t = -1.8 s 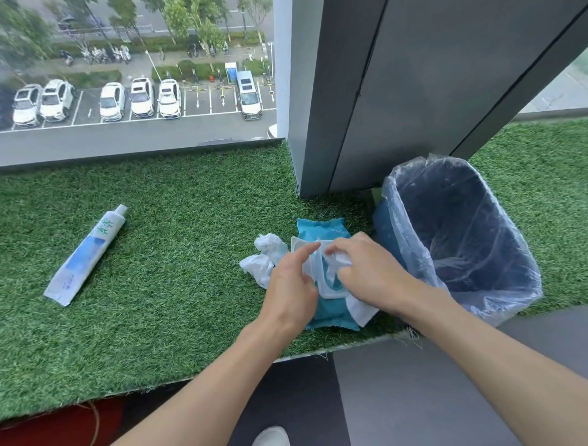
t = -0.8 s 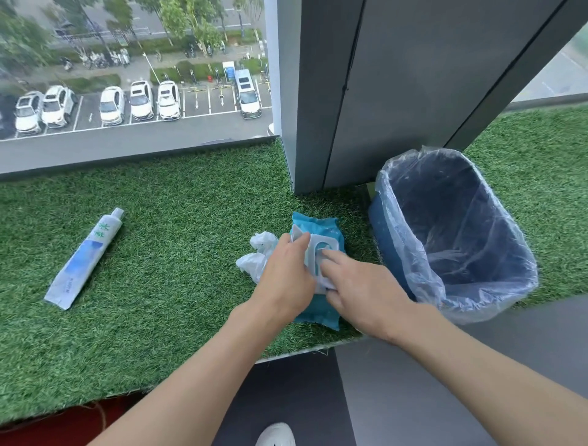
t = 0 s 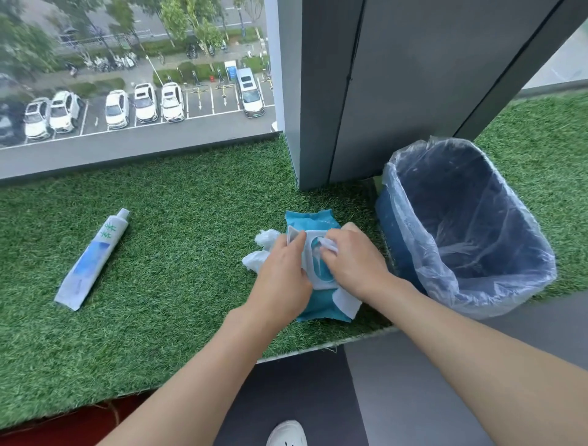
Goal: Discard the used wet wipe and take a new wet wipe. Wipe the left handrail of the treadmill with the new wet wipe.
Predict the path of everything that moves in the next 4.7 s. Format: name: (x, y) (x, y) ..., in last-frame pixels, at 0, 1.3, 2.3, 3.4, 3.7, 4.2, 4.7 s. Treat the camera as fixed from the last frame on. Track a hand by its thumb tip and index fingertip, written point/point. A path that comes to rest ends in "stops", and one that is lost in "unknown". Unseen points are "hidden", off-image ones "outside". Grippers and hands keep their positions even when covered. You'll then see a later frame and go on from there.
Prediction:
white wet wipe: (345, 296) (479, 235) hidden hidden hidden hidden hidden
teal wet wipe pack: (318, 266) (380, 300) hidden hidden hidden hidden hidden
left hand: (295, 266)/(305, 226) (559, 142)/(531, 187) unknown
right hand: (322, 246)/(333, 256) (468, 155)/(481, 164) unknown

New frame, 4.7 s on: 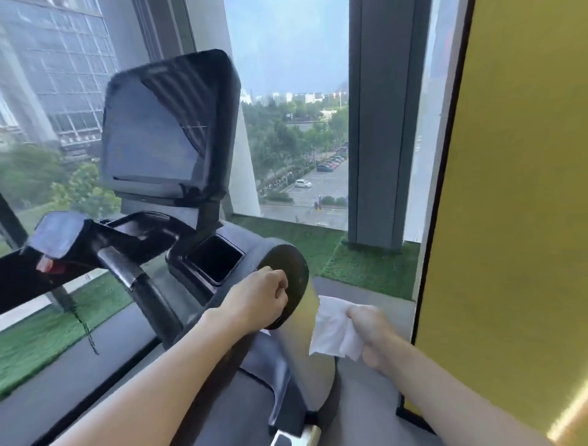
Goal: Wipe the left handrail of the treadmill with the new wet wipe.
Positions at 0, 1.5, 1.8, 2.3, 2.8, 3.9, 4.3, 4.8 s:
white wet wipe: (335, 328) (301, 263) (308, 265) (307, 258) (305, 273) (274, 309) (305, 273) (296, 253)
left hand: (282, 286)/(288, 287) (283, 254)/(283, 247) (283, 256)/(283, 248) (284, 254)/(284, 248) (280, 256)/(280, 251) stops
right hand: (346, 318)/(336, 319) (305, 264)/(300, 253) (300, 271)/(306, 261) (298, 256)/(304, 257) (292, 276)/(305, 270) (280, 290)/(282, 301) (298, 270)/(308, 267) (302, 247)/(291, 249)

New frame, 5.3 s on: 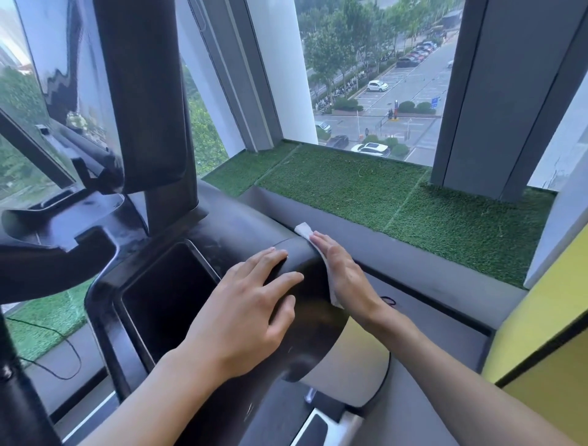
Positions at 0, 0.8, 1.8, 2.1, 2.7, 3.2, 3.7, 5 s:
white wet wipe: (318, 251) (327, 265) (304, 338) (272, 381) (331, 277) (298, 235) (310, 292) (306, 253)
left hand: (289, 297)/(297, 277) (283, 295)/(287, 277) (271, 316)/(275, 276) (271, 314)/(274, 276) (266, 314)/(274, 279) (263, 309)/(274, 281) (265, 310)/(273, 278) (257, 308)/(268, 287)
right hand: (327, 244)/(306, 236) (336, 253)/(324, 237) (272, 354)/(307, 321) (273, 362)/(268, 343) (317, 272)/(323, 245) (313, 233)/(295, 230) (281, 322)/(307, 283) (305, 267)/(296, 241)

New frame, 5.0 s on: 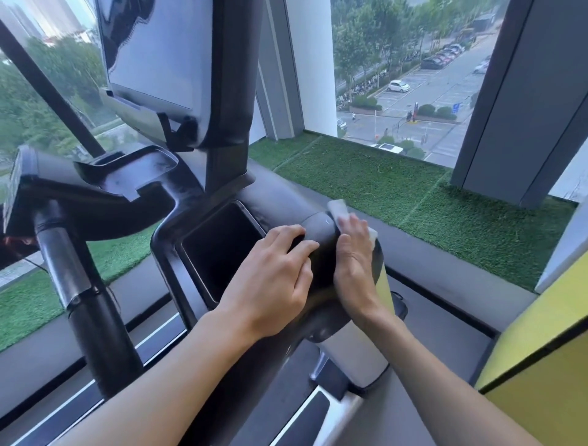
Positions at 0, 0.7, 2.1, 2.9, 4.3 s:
white wet wipe: (347, 221) (314, 219) (338, 288) (316, 308) (299, 262)
left hand: (306, 259)/(312, 246) (283, 270)/(292, 256) (258, 302)/(275, 276) (255, 302)/(274, 275) (221, 330)/(237, 334)
right hand: (347, 231)/(337, 210) (321, 242)/(298, 222) (316, 290)/(344, 270) (321, 284)/(316, 276) (287, 300)/(289, 254)

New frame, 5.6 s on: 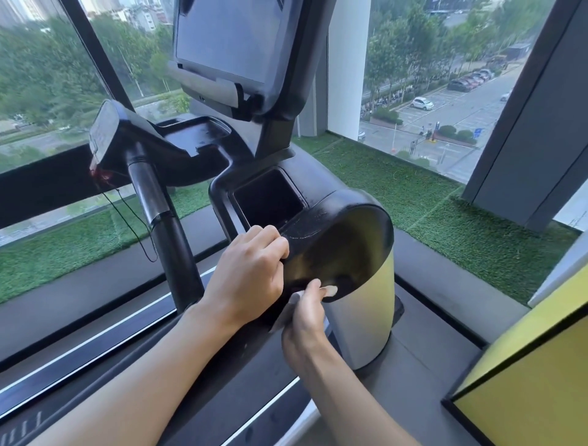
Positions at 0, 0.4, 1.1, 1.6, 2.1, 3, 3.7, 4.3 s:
white wet wipe: (298, 302) (355, 295) (306, 220) (281, 241) (307, 244) (294, 306) (258, 329) (288, 250)
left hand: (271, 255)/(278, 260) (286, 253)/(303, 254) (306, 228)/(295, 209) (311, 244)/(281, 228) (342, 257)/(315, 234) (307, 284)/(286, 318) (277, 295)/(246, 330) (327, 244)/(290, 235)
right hand: (313, 276)/(314, 296) (355, 290)/(352, 273) (351, 198)/(331, 184) (345, 222)/(318, 199) (333, 240)/(296, 204) (346, 238)/(297, 212) (349, 236)/(297, 214) (344, 236)/(296, 213)

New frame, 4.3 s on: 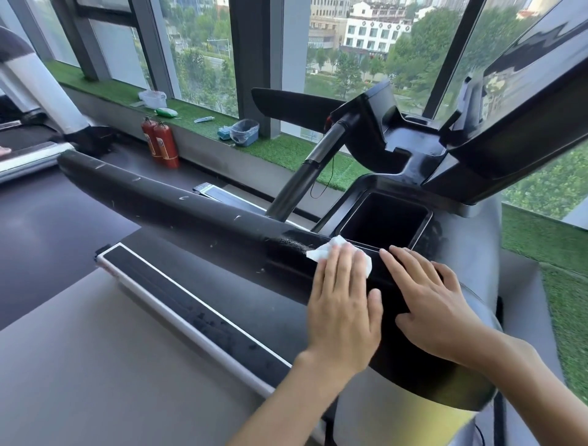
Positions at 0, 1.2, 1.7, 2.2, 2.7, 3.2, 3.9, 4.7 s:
white wet wipe: (339, 254) (297, 274) (254, 264) (245, 264) (270, 277) (240, 243) (243, 264) (195, 226)
left hand: (369, 287)/(356, 250) (327, 285)/(291, 265) (274, 264)/(246, 261) (262, 266)/(237, 261) (286, 279)/(258, 272) (262, 244)/(232, 235) (258, 263)/(233, 259) (214, 225)/(190, 215)
right hand: (402, 311)/(383, 245) (329, 247)/(307, 227) (304, 243)/(287, 222) (286, 242)/(266, 221) (280, 232)/(262, 225) (279, 231)/(261, 224) (258, 228)/(238, 216) (239, 219)/(219, 210)

